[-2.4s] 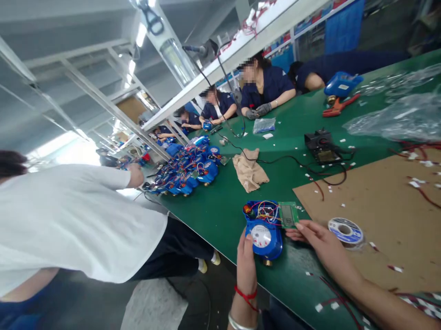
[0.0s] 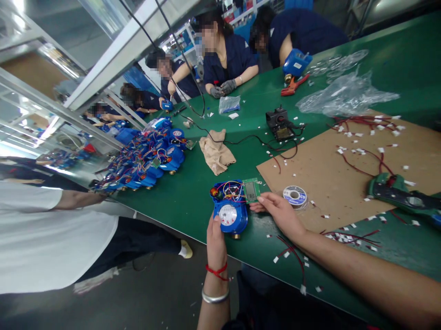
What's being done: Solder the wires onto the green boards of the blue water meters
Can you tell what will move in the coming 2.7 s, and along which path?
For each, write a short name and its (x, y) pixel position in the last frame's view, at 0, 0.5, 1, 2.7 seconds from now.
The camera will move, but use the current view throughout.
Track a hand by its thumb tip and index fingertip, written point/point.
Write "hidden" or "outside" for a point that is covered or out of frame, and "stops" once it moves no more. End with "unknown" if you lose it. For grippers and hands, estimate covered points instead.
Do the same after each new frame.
blue water meter: (229, 208) (231, 208) (230, 208) (224, 147)
green circuit board: (252, 190) (252, 190) (251, 190) (238, 136)
left hand: (217, 216)/(221, 207) (217, 216)/(222, 208) (217, 216)/(222, 208) (215, 163)/(211, 160)
right hand: (259, 198)/(256, 201) (259, 198)/(256, 201) (260, 198)/(257, 201) (297, 203)/(284, 188)

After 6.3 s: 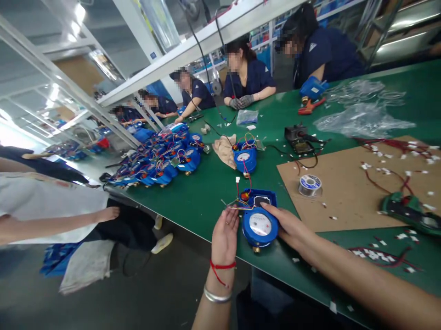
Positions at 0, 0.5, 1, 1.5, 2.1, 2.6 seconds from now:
blue water meter: (258, 218) (257, 220) (261, 221) (261, 221) (254, 220) (260, 207)
green circuit board: (227, 204) (238, 183) (230, 187) (255, 193) (268, 191) (303, 190)
red and black wire: (238, 192) (246, 179) (243, 222) (246, 232) (252, 222) (281, 198)
left hand: (225, 210)/(232, 206) (231, 198)/(226, 193) (231, 203)/(224, 200) (239, 203)/(236, 199) (240, 209)/(240, 204) (261, 212)/(246, 192)
right hand: (261, 204)/(255, 209) (269, 209)/(262, 206) (274, 198)/(264, 197) (263, 184)/(250, 185) (273, 189)/(266, 185) (306, 195)/(300, 181)

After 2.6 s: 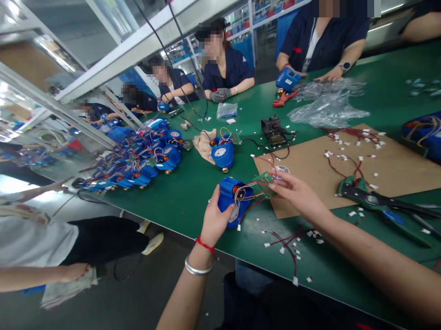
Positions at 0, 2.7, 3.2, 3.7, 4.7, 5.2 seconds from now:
green circuit board: (267, 182) (266, 196) stops
green and black wire stripper: (365, 195) hidden hidden (364, 208) (326, 206) (332, 212)
red and black wire: (249, 191) hidden (283, 217) (279, 208) (294, 209) (307, 199)

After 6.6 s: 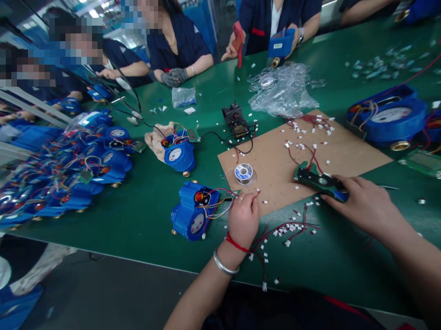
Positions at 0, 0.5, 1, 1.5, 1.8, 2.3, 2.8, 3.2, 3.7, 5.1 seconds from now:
green and black wire stripper: (318, 182) (340, 191) stops
right hand: (323, 198)/(328, 179) (260, 155)/(257, 146) unknown

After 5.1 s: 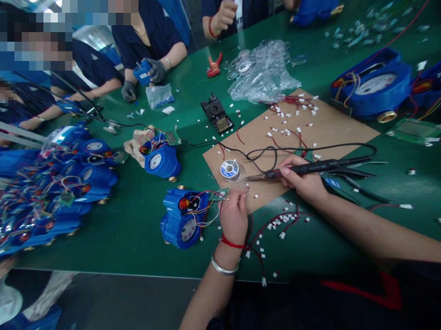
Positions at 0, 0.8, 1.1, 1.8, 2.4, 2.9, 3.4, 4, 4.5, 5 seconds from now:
black soldering iron: (300, 170) (301, 171) (301, 169) (255, 120) (255, 110) (256, 110) (258, 111) (257, 98) (260, 92) (219, 111)
left hand: (244, 196)/(246, 197) (245, 195)/(246, 200) (244, 195)/(245, 199) (242, 198)/(246, 199) (240, 200)/(246, 198) (239, 201)/(247, 199) (239, 201)/(247, 199) (239, 201)/(247, 199) (240, 200)/(247, 199) (243, 205)/(249, 198)
right hand: (280, 169)/(280, 171) (278, 173)/(281, 176) (280, 170)/(281, 173) (238, 124)/(237, 121) (239, 105)/(236, 113) unknown

